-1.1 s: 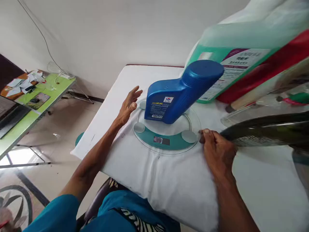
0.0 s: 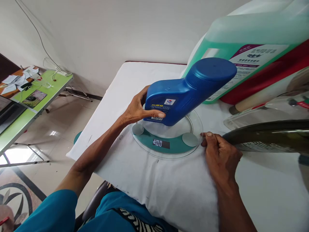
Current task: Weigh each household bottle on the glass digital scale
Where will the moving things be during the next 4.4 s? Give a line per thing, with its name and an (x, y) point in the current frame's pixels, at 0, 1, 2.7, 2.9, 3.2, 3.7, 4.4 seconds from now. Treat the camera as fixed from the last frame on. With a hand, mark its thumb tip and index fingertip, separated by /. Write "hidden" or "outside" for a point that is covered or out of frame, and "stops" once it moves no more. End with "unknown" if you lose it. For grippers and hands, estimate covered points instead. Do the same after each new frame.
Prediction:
blue plastic bottle: (179, 98) (138, 47) (133, 53) stops
clear jug of green liquid: (237, 59) (237, 59) (237, 59) (229, 63) (239, 59) (240, 53) (208, 47)
left hand: (165, 118)/(166, 85) (139, 54)/(131, 51) (220, 53)/(202, 50) (212, 55)/(205, 50) (219, 46)/(207, 51) (209, 46)/(205, 44) (162, 46)/(150, 52)
right hand: (208, 134)/(200, 140) (209, 133)/(200, 136) (211, 134)/(198, 142) (216, 131)/(199, 138) (215, 131)/(200, 138) (216, 130)/(200, 142) (213, 131)/(200, 138)

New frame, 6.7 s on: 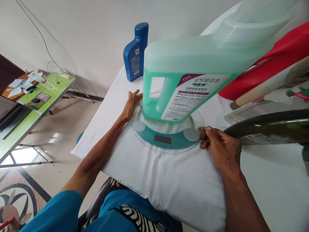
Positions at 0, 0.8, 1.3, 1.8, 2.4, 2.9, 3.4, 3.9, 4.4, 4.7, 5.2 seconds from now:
clear jug of green liquid: (193, 79) (193, 79) (193, 79) (193, 79) (193, 79) (194, 80) (198, 79) (199, 78) (197, 75) (198, 70) (197, 69)
left hand: (129, 90)/(144, 91) (130, 89)/(144, 88) (133, 90)/(147, 89) (136, 92)/(147, 91) (145, 95)/(158, 83) (157, 85)/(164, 87) (170, 78)/(157, 92) (169, 75)/(157, 91) (165, 66)/(153, 88) (167, 63)/(153, 84) (171, 60)/(152, 84)
right hand: (206, 126)/(198, 130) (203, 123)/(201, 133) (205, 123)/(205, 135) (201, 148)/(197, 153) (171, 156)/(164, 152) (173, 156)/(166, 153) (173, 155)/(165, 152) (174, 155)/(168, 153) (178, 154)/(170, 151) (174, 148)/(173, 150) (170, 146)/(173, 149)

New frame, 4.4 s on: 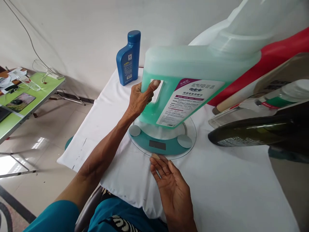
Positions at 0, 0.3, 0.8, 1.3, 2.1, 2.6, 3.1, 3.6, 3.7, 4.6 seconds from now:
clear jug of green liquid: (186, 84) (186, 80) (186, 78) (187, 75) (189, 73) (191, 73) (184, 78) (178, 77) (180, 74) (182, 87)
left hand: (157, 74)/(146, 93) (159, 71)/(146, 90) (163, 68)/(145, 90) (159, 65)/(147, 86) (154, 63)/(147, 84) (162, 63)/(148, 86) (160, 69)/(146, 90) (153, 66)/(141, 89) (151, 64)/(142, 89) (160, 79)/(148, 98)
right hand: (170, 158)/(162, 155) (166, 152)/(165, 154) (162, 150)/(165, 154) unknown

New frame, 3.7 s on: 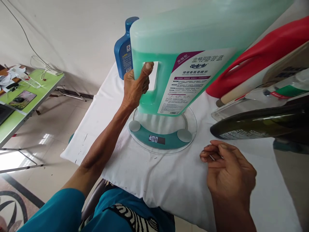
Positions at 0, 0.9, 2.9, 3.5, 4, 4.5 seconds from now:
clear jug of green liquid: (181, 64) (183, 79) (177, 87) (180, 84) (184, 83) (140, 31)
left hand: (148, 54)/(140, 82) (158, 71)/(147, 92) (126, 97)/(134, 93) (160, 83)/(153, 90) (171, 80)/(149, 90) (123, 20)/(108, 53)
right hand: (216, 144)/(214, 144) (218, 137)/(210, 136) (199, 121)/(193, 123) stops

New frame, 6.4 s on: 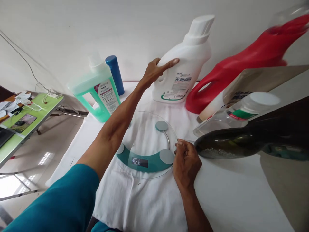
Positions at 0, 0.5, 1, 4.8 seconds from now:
white detergent jug: (181, 70) (173, 67) (131, 88) (145, 112)
left hand: (178, 62)/(163, 68) (165, 52)/(159, 72) (116, 72)/(103, 91) (103, 121)/(117, 113)

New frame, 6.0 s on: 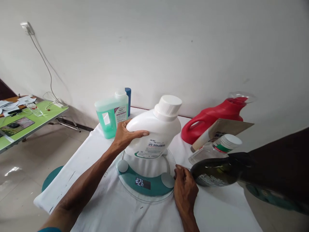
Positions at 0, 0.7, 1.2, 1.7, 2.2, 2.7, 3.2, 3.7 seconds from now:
white detergent jug: (152, 132) (152, 95) (144, 101) stops
red detergent jug: (212, 119) (212, 119) (212, 119) (212, 119) (218, 116) (210, 119) (188, 115) (161, 111)
left hand: (147, 132)/(140, 126) (155, 92)/(146, 97) (146, 96)/(139, 100) (152, 95)/(140, 93) (212, 123)/(202, 120) (190, 108)/(177, 113) unknown

